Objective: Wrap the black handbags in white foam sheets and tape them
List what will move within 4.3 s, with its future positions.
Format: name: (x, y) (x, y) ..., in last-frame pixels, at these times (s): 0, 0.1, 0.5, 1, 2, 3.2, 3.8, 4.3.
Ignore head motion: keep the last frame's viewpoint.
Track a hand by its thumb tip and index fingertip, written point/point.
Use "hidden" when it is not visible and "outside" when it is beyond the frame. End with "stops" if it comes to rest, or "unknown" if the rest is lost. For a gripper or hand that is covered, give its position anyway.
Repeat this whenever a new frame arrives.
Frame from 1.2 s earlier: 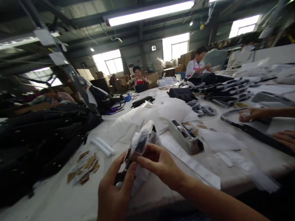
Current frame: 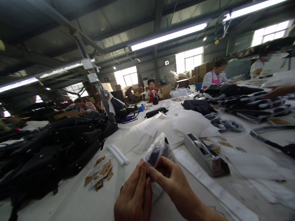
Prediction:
foam-wrapped black handbag: (156, 169) (155, 168) (157, 172) (154, 172) (152, 171) (148, 170) (150, 170) (152, 173)
small white foam strip: hidden hidden (148, 170) (142, 170) (141, 167) (148, 168) (151, 171) (150, 173)
left hand: (145, 182)/(146, 166) (144, 180)/(146, 165) (147, 173)/(143, 163) (146, 173)/(137, 163) (144, 169)/(136, 162) (147, 176)/(142, 167) (149, 178)/(144, 169) (149, 179)/(142, 169)
right hand: (149, 168)/(148, 169) (150, 168)/(148, 168) (152, 171)/(149, 168) (189, 150)/(185, 147) (218, 165)/(218, 167) (149, 169)/(155, 181) (157, 173)/(156, 180) (155, 176)/(155, 175)

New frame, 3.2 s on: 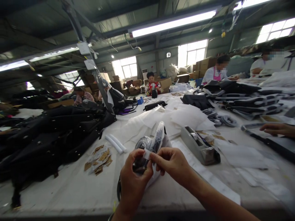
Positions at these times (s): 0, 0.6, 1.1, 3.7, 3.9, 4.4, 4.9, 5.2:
foam-wrapped black handbag: (147, 157) (149, 157) (152, 159) (149, 167) stops
small white foam strip: (148, 155) (151, 158) (150, 159) (148, 148) stops
left hand: (147, 161)/(143, 153) (149, 163)/(144, 155) (149, 163)/(142, 155) (105, 151)/(104, 151) (107, 153)/(105, 152) (108, 153)/(106, 153) (103, 147)/(103, 147) (112, 159)/(111, 157)
right hand: (150, 155)/(154, 165) (156, 159)/(155, 164) (156, 160)/(155, 160) unknown

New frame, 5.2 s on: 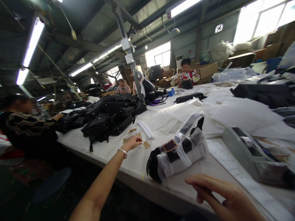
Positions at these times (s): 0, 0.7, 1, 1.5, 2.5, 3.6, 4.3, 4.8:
brown and white hang tag with string: hidden (136, 133) (142, 126) (194, 123) (225, 122) (222, 132) (211, 138) (208, 140)
left hand: (143, 140)/(142, 139) (139, 127)/(139, 129) (139, 111)/(140, 114) (177, 110)/(173, 113) (220, 125)/(215, 119) (241, 135)/(230, 136) (214, 114)/(214, 122) (208, 106)/(212, 111)
right hand: (195, 189)/(186, 184) (194, 175)/(185, 169) (179, 146)/(171, 133) (195, 125)/(190, 118) (239, 121)/(227, 115) (238, 141)/(222, 125) (244, 137)/(241, 129) (239, 150)/(237, 140)

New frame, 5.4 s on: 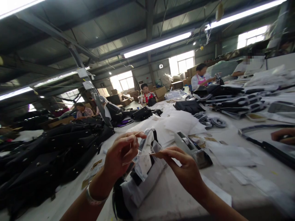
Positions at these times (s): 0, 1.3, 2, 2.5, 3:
foam-wrapped black handbag: (140, 177) (140, 177) (139, 173) (141, 171) (133, 173)
brown and white hang tag with string: (147, 158) (148, 189) (132, 185) (133, 183) (126, 198)
left hand: (134, 137)/(136, 146) (119, 163)/(122, 174) (127, 177)/(130, 177) (114, 167)/(117, 170) (107, 177)/(111, 174)
right hand: (163, 157)/(159, 154) (147, 184)/(142, 186) (128, 175)/(128, 185) (131, 180)/(131, 172) (127, 198)/(120, 198)

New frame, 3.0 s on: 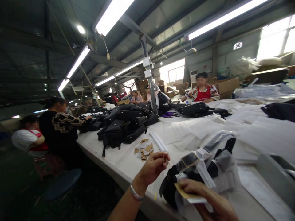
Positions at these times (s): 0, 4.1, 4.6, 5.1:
black handbag with gold clasp: (193, 110) (193, 110) (192, 113) (197, 84)
right hand: (191, 195)/(182, 189) (198, 110)/(197, 101) (197, 113)/(198, 112) (205, 89)/(209, 91)

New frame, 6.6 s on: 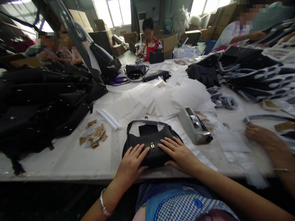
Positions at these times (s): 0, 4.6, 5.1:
black handbag with gold clasp: (152, 147) (125, 146) (125, 146)

